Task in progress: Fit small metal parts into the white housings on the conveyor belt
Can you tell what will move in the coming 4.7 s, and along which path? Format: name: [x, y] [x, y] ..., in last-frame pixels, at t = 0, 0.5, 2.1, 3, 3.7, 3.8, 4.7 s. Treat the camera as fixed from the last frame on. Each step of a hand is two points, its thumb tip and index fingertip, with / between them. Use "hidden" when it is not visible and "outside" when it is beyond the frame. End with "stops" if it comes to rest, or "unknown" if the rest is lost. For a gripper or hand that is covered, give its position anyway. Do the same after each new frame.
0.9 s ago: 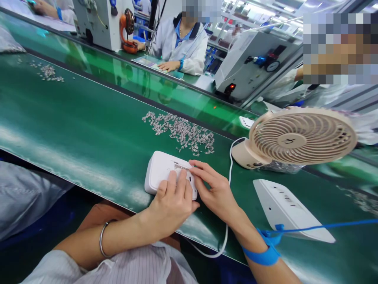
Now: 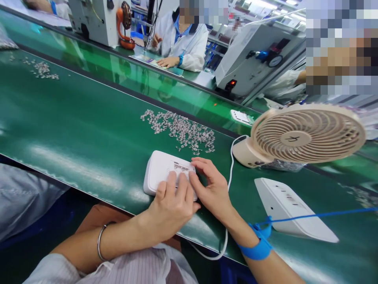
white plastic housing: [168, 175] [169, 175] [120, 144] [120, 144] hidden hidden hidden
white plastic housing: [292, 209] [292, 209] hidden [173, 175] [168, 174] [169, 175] [173, 175]
left hand: [197, 199]/[190, 178] [201, 207]/[195, 186] [197, 203]/[191, 173] [195, 203]/[177, 191] [192, 198]/[186, 182] [192, 200]/[189, 182] [195, 204]/[192, 182]

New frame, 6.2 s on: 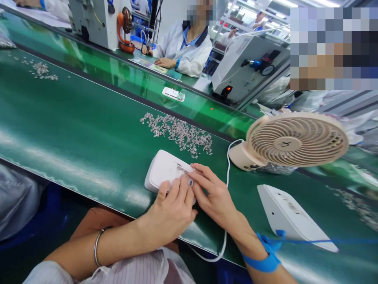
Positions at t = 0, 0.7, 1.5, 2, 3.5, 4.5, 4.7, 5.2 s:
white plastic housing: [169, 174] [171, 174] [56, 104] [56, 104] [56, 104] [56, 104] [56, 104] hidden
white plastic housing: [292, 216] [292, 216] [274, 217] [183, 197] [188, 175] [185, 173] stops
left hand: [194, 205]/[191, 184] [186, 208]/[189, 201] [162, 184]/[158, 157] [177, 209]/[170, 189] [200, 203]/[207, 186] [205, 212]/[210, 194] [205, 212]/[210, 193] [204, 202]/[203, 178]
right hand: [196, 180]/[186, 176] [207, 166]/[206, 161] [264, 220]/[275, 209] [207, 153]/[210, 151] [213, 147]/[209, 151] [212, 148]/[211, 150] [215, 149]/[213, 150] [212, 153]/[209, 154]

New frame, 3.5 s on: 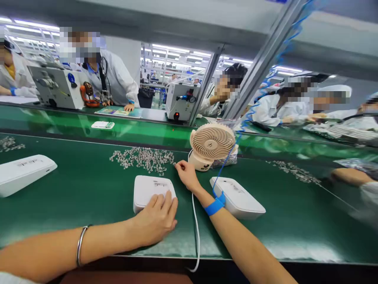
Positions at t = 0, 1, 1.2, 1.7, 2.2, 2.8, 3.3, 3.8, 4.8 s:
white plastic housing: [154, 195] [147, 191] [146, 192] [143, 190] [139, 186] [138, 186] [138, 184] [139, 182] [128, 191]
left hand: [174, 217]/[176, 199] [178, 223]/[178, 205] [178, 223]/[178, 204] [175, 214]/[170, 193] [174, 212]/[165, 191] [175, 213]/[167, 192] [175, 213]/[167, 191] [175, 211]/[167, 191] [153, 206]/[152, 189]
right hand: [176, 164]/[175, 169] [176, 166]/[178, 167] [178, 166]/[178, 167] [172, 170]/[172, 172] [162, 182]/[162, 185] [164, 183]/[163, 187] [166, 185]/[160, 187] [167, 187]/[160, 187] [179, 173]/[179, 167]

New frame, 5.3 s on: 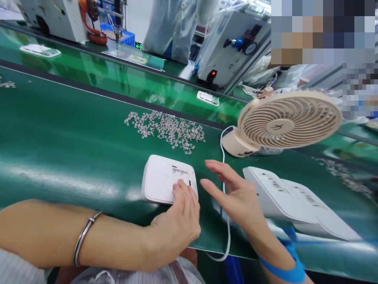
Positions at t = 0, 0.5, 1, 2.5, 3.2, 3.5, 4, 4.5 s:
white plastic housing: [169, 181] [164, 179] [132, 168] outside hidden hidden hidden hidden
white plastic housing: [274, 194] [274, 194] [274, 194] [179, 187] stops
left hand: [190, 211]/[192, 185] [192, 214]/[193, 189] [164, 183]/[171, 164] [173, 168]/[173, 151] [181, 181]/[178, 156] [181, 178]/[178, 149] [176, 185]/[177, 162] [176, 177]/[174, 168]
right hand: [207, 178]/[206, 167] [187, 175]/[182, 168] [232, 175]/[251, 161] [188, 150]/[183, 141] [195, 147]/[192, 145] [199, 147]/[195, 148] [202, 149]/[195, 148] [190, 152]/[185, 154]

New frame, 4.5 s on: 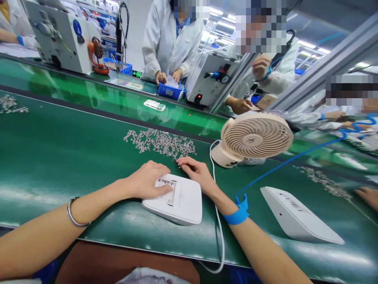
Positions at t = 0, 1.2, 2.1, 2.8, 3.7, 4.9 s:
white plastic housing: [174, 199] [172, 187] [175, 189] [190, 199] [167, 183] [171, 178]
small metal part: hidden [192, 164] [197, 162] [195, 161] [182, 177] hidden
left hand: [171, 187]/[170, 180] [165, 172]/[163, 169] [163, 176]/[178, 165] [181, 209]/[184, 200] [178, 204]/[177, 188] [181, 205]/[183, 186]
right hand: [183, 164]/[179, 166] [191, 164]/[193, 164] [199, 161]/[200, 161] [197, 163]/[197, 163] [187, 177]/[184, 181] [190, 184]/[180, 179]

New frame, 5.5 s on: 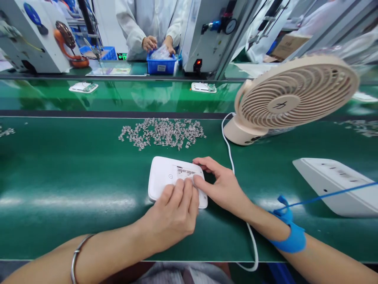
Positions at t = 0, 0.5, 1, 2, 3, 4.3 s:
white plastic housing: [177, 182] [167, 183] [72, 155] stops
white plastic housing: [340, 186] [340, 186] [331, 183] [187, 185] [192, 178] [168, 175]
left hand: [192, 206]/[196, 187] [183, 201]/[184, 184] [128, 165]/[130, 152] [164, 181]/[172, 164] [162, 183]/[179, 175] [182, 195]/[181, 181]
right hand: [197, 173]/[191, 165] [240, 139]/[241, 131] [312, 178]/[338, 182] [208, 140]/[204, 136] [210, 136]/[203, 134] [184, 160]/[180, 166]

